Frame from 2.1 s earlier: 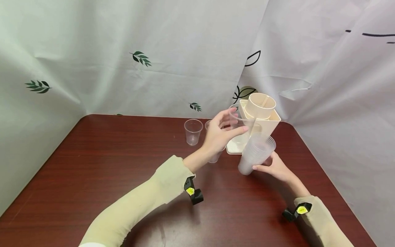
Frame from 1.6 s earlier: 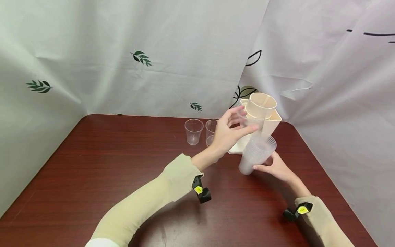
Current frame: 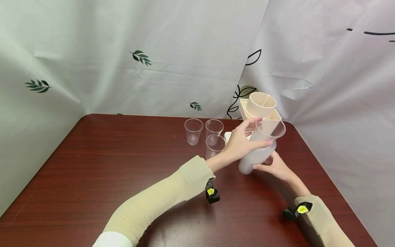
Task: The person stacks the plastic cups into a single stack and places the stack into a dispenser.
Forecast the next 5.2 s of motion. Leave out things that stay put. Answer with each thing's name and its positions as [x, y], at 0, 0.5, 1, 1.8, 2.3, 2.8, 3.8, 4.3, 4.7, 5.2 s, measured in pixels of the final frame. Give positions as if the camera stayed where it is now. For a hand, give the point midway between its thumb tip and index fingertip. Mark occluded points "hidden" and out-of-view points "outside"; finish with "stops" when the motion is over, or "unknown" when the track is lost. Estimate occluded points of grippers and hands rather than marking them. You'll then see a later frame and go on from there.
clear plastic cup: [267, 135] [264, 140] [263, 143] [261, 146] [261, 147] [261, 147] hidden hidden hidden hidden
left hand: [266, 130] [264, 135] [263, 137] [262, 138] [262, 139] [260, 140] [235, 126] [206, 119] [194, 119] [189, 121]

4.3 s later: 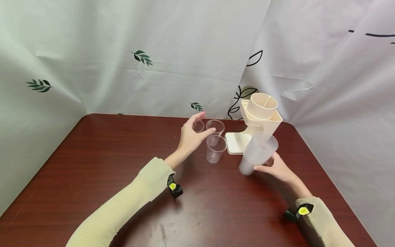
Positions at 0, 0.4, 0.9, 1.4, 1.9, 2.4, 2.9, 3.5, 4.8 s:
clear plastic cup: [196, 129] [196, 129] [196, 129] [194, 133] [194, 132] [193, 133] [196, 132] [199, 128] [214, 125]
left hand: [208, 120] [195, 119] [190, 122] [191, 126] [190, 128] [189, 129] [192, 127] [194, 121] [210, 116]

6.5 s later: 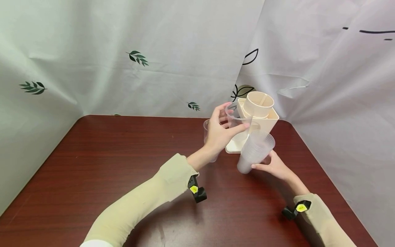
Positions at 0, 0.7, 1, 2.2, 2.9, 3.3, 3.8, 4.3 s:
clear plastic cup: [238, 120] [250, 119] [253, 121] [263, 131] [262, 140] [261, 142] [260, 145] [260, 146]
left hand: [238, 112] [248, 111] [252, 112] [262, 123] [262, 133] [261, 135] stops

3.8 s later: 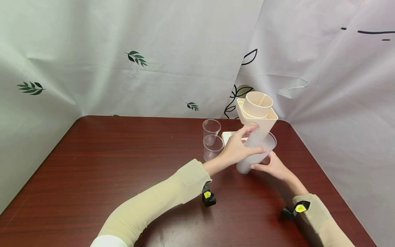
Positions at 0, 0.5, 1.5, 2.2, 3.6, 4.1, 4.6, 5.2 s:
clear plastic cup: [212, 148] [212, 148] [212, 148] [212, 148] [213, 149] [217, 149] [221, 147] [226, 141]
left hand: [260, 137] [259, 137] [230, 129] [209, 139] [211, 148] [217, 145] [219, 142] [225, 134]

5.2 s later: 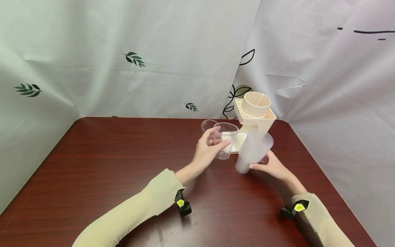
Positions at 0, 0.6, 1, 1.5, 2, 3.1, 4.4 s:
clear plastic cup: [225, 141] [229, 132] [233, 125] [238, 117] [249, 115] [265, 121] [260, 138]
left hand: [223, 135] [228, 125] [232, 117] [237, 110] [247, 107] [261, 110] [259, 131]

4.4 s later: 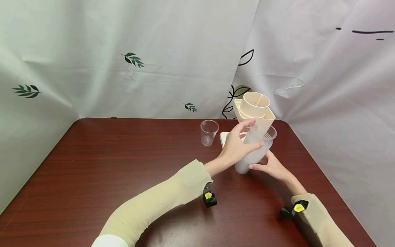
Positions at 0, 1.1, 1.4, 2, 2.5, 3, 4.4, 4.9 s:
left hand: [258, 131] [257, 138] [257, 136] [252, 136] [237, 136] [214, 135] [204, 128] [207, 130]

